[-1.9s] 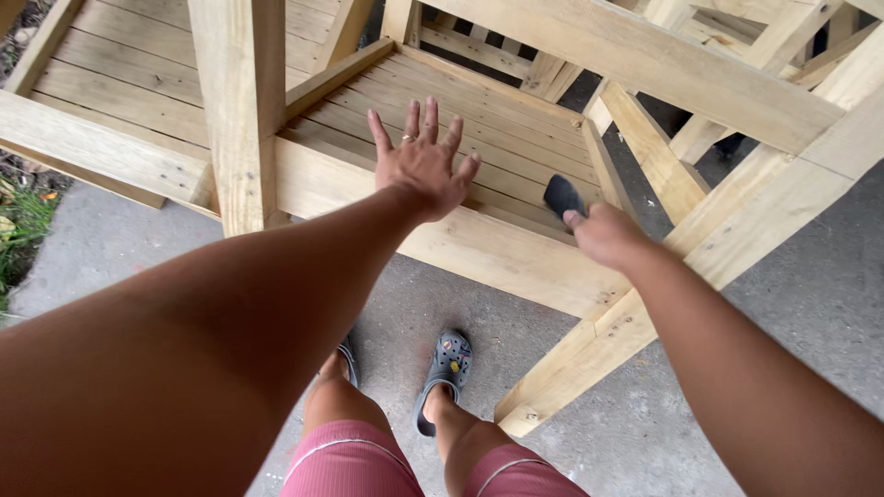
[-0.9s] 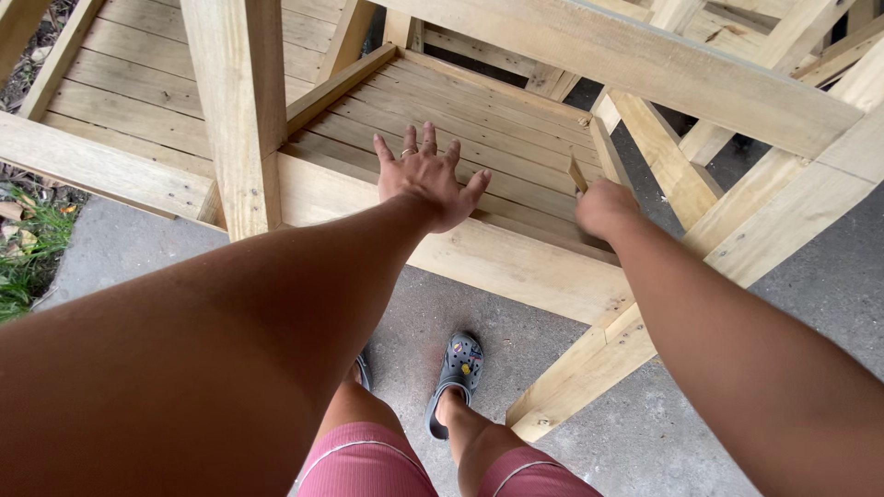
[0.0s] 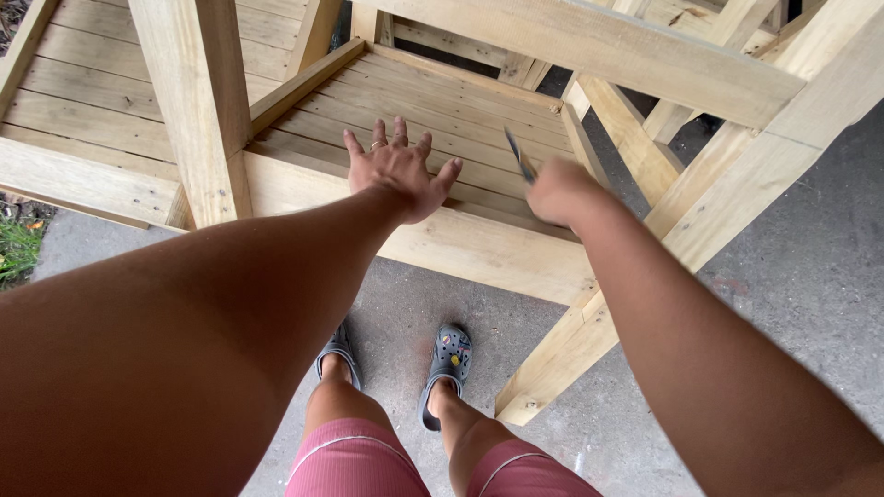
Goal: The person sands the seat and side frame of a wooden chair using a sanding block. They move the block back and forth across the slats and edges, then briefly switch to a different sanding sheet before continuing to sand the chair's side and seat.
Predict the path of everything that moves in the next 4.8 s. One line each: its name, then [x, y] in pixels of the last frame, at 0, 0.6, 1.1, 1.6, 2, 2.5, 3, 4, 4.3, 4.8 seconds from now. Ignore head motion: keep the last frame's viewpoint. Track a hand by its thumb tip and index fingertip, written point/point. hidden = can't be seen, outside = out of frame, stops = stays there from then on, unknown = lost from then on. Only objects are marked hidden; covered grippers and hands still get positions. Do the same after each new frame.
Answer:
black and tan sandpaper sheet: [521, 156] [573, 173] [528, 194] [482, 167] [518, 164] [504, 149] [459, 147] [422, 129] [427, 139] [474, 141]
left hand: [455, 160]/[426, 125] [450, 162]/[423, 128] [452, 162]/[424, 121] [370, 131]/[347, 74] [357, 152]/[340, 111] [352, 132]/[331, 82] [346, 143]/[329, 92] [349, 146]/[330, 99] [344, 142]/[326, 101] [344, 141]/[329, 107]
right hand: [530, 189]/[537, 191] [579, 191]/[587, 190] [526, 190]/[534, 187] [485, 168]/[503, 177] [518, 186]/[535, 185] [498, 158]/[520, 167] [456, 155]/[481, 159] [418, 149]/[433, 152] [422, 149]/[452, 156] [462, 154]/[485, 165]

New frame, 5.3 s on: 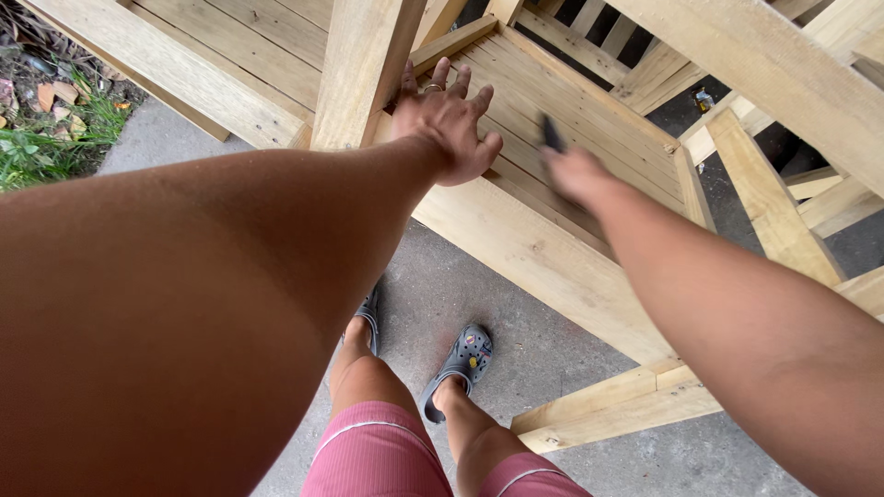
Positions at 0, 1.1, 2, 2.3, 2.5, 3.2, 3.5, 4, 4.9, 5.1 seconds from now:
black and tan sandpaper sheet: [551, 135] [630, 226] [633, 241] [522, 151] [612, 211] [538, 159] [606, 189] [547, 137] [579, 167] [535, 175]
left hand: [495, 133]/[488, 82] [491, 129]/[487, 81] [494, 133]/[491, 79] [502, 129]/[511, 46] [498, 131]/[508, 53] [507, 134]/[503, 88] [512, 127]/[522, 63] [469, 170]/[462, 96] [517, 165]/[494, 78] [556, 181]/[533, 95]
right hand: [543, 152]/[558, 173] [609, 229]/[616, 231] [621, 250]/[620, 267] [526, 174]/[541, 182] [601, 217]/[607, 223] [551, 184]/[565, 205] [607, 209]/[618, 225] [555, 160]/[569, 171] [545, 175]/[553, 184] [556, 199]/[555, 211]

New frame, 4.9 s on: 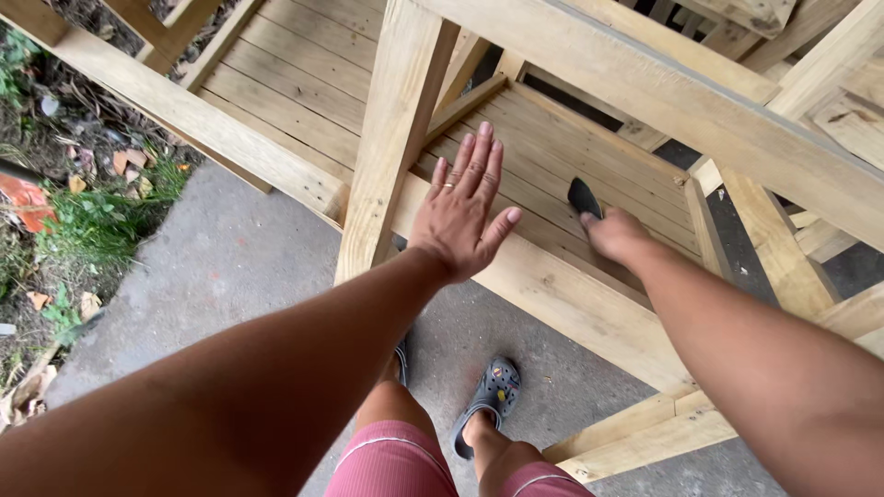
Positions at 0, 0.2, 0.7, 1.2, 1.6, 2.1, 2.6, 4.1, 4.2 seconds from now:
black and tan sandpaper sheet: [583, 200] [543, 210] [660, 243] [738, 132] [722, 44] [692, 99] [645, 178] [610, 293] [682, 230]
wooden slatted armchair: [552, 186] [552, 186] [552, 186] [552, 186] [552, 186] [580, 216] [566, 248] [583, 266] [583, 266]
left hand: [518, 207]/[494, 138] [551, 219]/[527, 150] [623, 251]/[599, 175] [692, 116]/[688, 22] [608, 101]/[668, 12] [604, 150]/[651, 82] [573, 231]/[608, 171] [555, 296]/[573, 247] [592, 283]/[610, 208]
right hand: [552, 210]/[562, 217] [563, 231]/[565, 241] [630, 254]/[640, 269] [791, 124]/[750, 133] [731, 54]/[732, 95] [701, 117]/[691, 164] [667, 180]/[659, 192] [621, 284]/[617, 310] [690, 239]/[685, 262]

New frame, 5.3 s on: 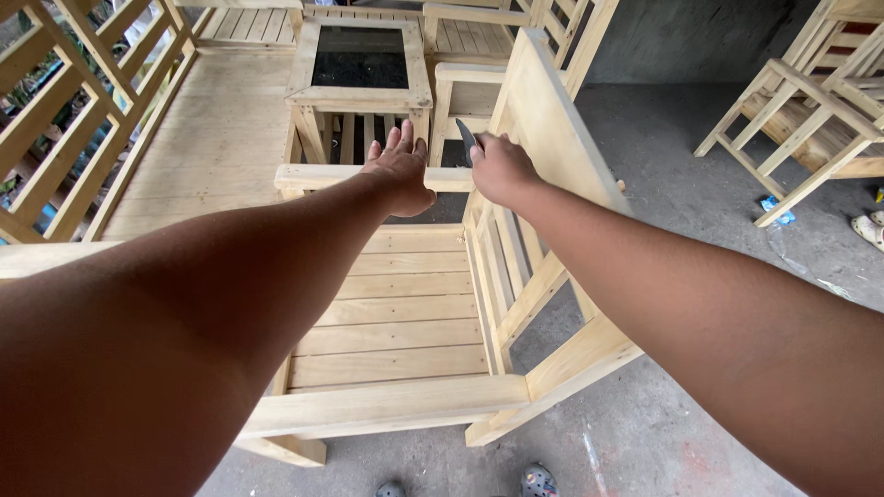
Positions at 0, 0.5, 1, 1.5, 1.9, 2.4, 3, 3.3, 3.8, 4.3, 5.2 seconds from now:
black and tan sandpaper sheet: [467, 138] [548, 40] [588, 34] [560, 72] [564, 85] [546, 98] [531, 138] [530, 155] [528, 151] [525, 134] hidden
wooden slatted armchair with knot mark: [490, 44] [490, 44] [490, 44] [490, 44] [490, 44] [490, 44] [490, 44] [515, 82] [509, 76] [514, 73] [520, 69]
left hand: [430, 198]/[420, 135] [517, 58]/outside [598, 47]/outside [558, 81]/[542, 45] [530, 98]/[526, 57] [509, 107]/[506, 78] [503, 154]/[501, 122] [494, 172]/[492, 161] [486, 165]/[487, 164] [493, 148]/[481, 153] [488, 113]/[478, 123]
right hand: [474, 145]/[475, 145] [565, 26]/[566, 49] [591, 42]/[592, 32] [572, 81]/[567, 60] [569, 88]/[568, 79] [544, 85]/[552, 98] [533, 137]/[538, 144] [522, 158]/[536, 169] [533, 161]/[534, 163] [532, 141]/[532, 155] [505, 96]/[512, 115]

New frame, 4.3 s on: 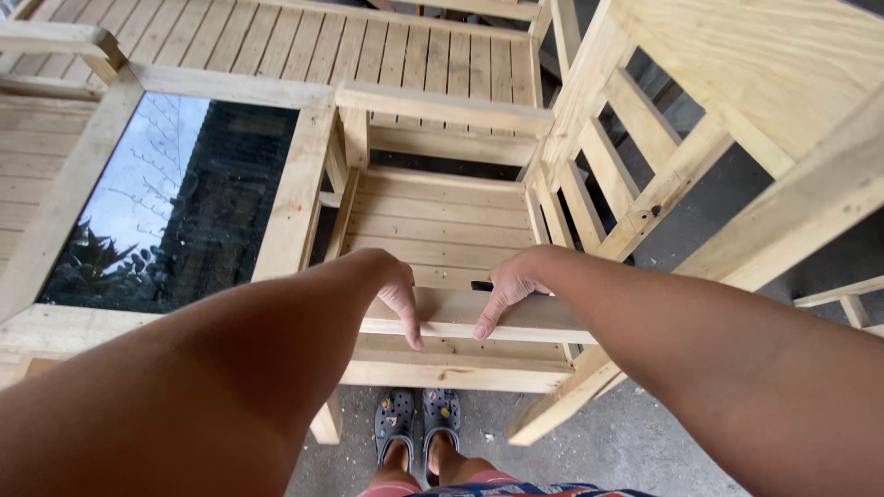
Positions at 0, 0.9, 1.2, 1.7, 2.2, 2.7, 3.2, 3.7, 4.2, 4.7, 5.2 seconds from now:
black and tan sandpaper sheet: [482, 286] hidden hidden hidden [489, 174] [478, 136] [543, 142] outside [610, 117] outside outside
wooden slatted armchair with knot mark: [449, 255] [460, 269] [454, 276] [452, 278] [429, 274] [425, 232] [411, 232] [420, 222] [444, 225] stops
left hand: [407, 348]/[403, 294] [401, 282]/[396, 252] [402, 282]/[399, 258] [395, 284]/[398, 254] [372, 259]/[394, 203] [362, 160]/[355, 147] [342, 143]/[345, 150] [326, 141]/[324, 138] [519, 157]/[495, 107] [519, 158]/[500, 107] [512, 158]/[493, 107]
right hand: [484, 339]/[492, 312] [444, 235]/[469, 221] [445, 234]/[476, 222] [452, 236]/[486, 219] [488, 187]/[489, 193] [476, 155]/[489, 141] [526, 150]/[535, 173] [732, 17]/[728, 15] [586, 152]/[589, 93] [599, 49]/outside [611, 21]/outside

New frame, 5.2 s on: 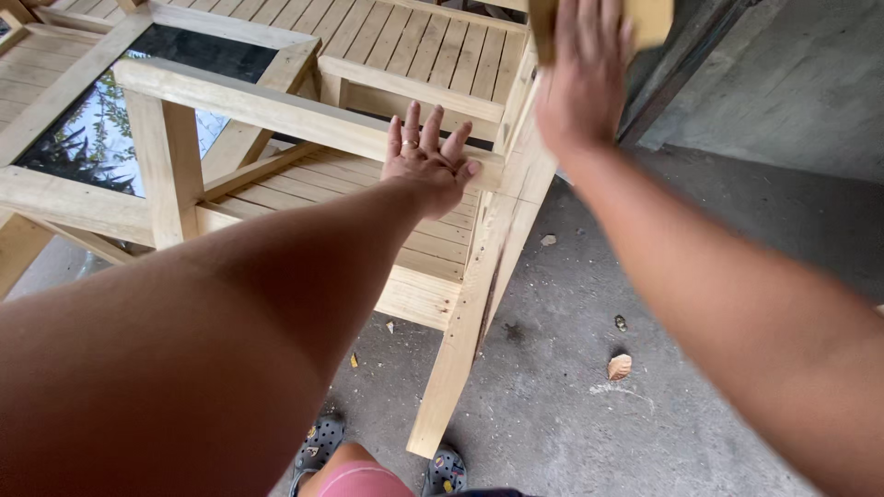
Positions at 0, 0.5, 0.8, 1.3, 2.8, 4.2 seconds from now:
black and tan sandpaper sheet: [601, 25] [595, 11] [570, 94] [549, 120] [572, 41] [576, 36]
left hand: [472, 163]/[462, 121] [471, 189]/[462, 120] [428, 222]/[462, 112] [419, 202]/[458, 108] [413, 193]/[454, 104] [418, 191]/[455, 105]
right hand: [558, 54]/outside [560, 54]/outside [556, 133]/[533, 86] [542, 151]/[515, 113] [557, 89]/[540, 14] [580, 85]/[545, 36]

